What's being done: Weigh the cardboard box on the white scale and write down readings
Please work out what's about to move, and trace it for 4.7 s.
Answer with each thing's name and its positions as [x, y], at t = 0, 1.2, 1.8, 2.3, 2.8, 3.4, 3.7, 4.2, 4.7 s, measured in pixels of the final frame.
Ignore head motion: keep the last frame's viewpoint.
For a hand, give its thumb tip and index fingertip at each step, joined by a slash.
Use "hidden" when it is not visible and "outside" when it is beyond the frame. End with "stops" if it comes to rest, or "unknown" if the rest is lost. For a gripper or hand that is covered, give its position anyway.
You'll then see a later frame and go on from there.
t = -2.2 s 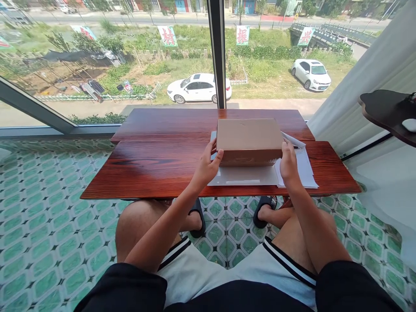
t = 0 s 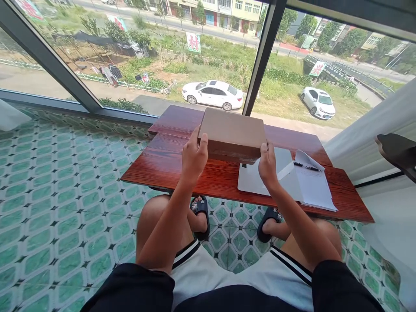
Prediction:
brown cardboard box: [232, 136] [212, 142] [210, 144] stops
left hand: [205, 135]/[204, 126] [185, 137]/[185, 130] [186, 140]/[182, 136] [186, 140]/[183, 137] [195, 139]/[193, 124] [250, 162]/[256, 159] [266, 179]/[274, 180] [288, 209]/[292, 210] [325, 217]/[330, 210]
right hand: [265, 144]/[262, 138] [239, 148]/[239, 144] [234, 149]/[235, 145] [232, 150]/[234, 143] [240, 152]/[239, 143] [265, 168]/[261, 171] [274, 172]/[270, 176] [295, 173]/[286, 174] [314, 168]/[311, 166]

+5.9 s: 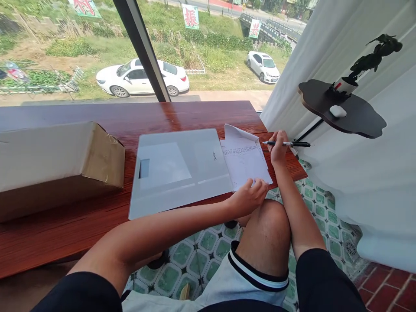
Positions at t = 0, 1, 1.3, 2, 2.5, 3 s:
black pen: [287, 144] [275, 141] [275, 141] [275, 140] [277, 140] [280, 144]
right hand: [280, 131]/[265, 139] [257, 140]/[261, 147] [257, 140]/[262, 147] [258, 140]/[261, 147] [259, 140]/[261, 147] [262, 134]/[264, 141]

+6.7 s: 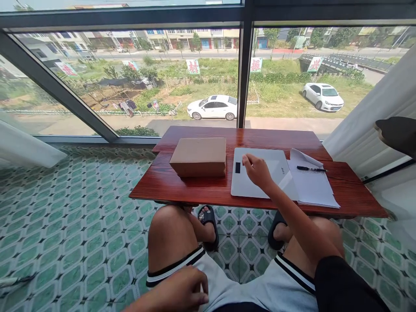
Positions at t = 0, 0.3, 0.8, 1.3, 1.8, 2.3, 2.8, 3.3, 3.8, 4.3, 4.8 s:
brown cardboard box: [200, 157] [200, 157] [200, 157] [200, 157] [200, 157] [200, 156] [200, 154] [206, 148] [223, 141] [242, 139] [262, 147]
right hand: [243, 156]/[248, 166] [237, 161]/[238, 162] [231, 166]/[230, 153] [226, 165]/[228, 153] [225, 165]/[227, 153] [221, 169]/[222, 154] [223, 170]/[221, 153] [229, 163]/[231, 148] [251, 154]/[256, 142] [276, 150]/[273, 143] [297, 151]/[294, 152]

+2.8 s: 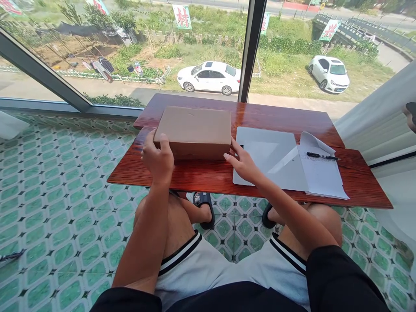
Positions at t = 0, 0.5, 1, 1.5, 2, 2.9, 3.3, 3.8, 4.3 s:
brown cardboard box: [194, 133] [205, 126] [234, 119] [267, 119] [292, 132] [293, 142] [292, 144] [289, 143] [287, 144]
left hand: [162, 134]/[158, 129] [171, 134]/[166, 125] [201, 127]/[193, 117] [229, 123]/[221, 111] [252, 127]/[250, 123] [257, 136]/[255, 131] [257, 137]/[256, 133] [255, 139]/[254, 133] [254, 140]/[254, 133]
right hand: [225, 155]/[222, 132] [235, 148]/[237, 127] [264, 137]/[269, 121] [302, 133]/[293, 124] [325, 137]/[315, 137] [322, 144]/[316, 151] [321, 146]/[315, 150] [316, 147]/[311, 146] [313, 148]/[311, 144]

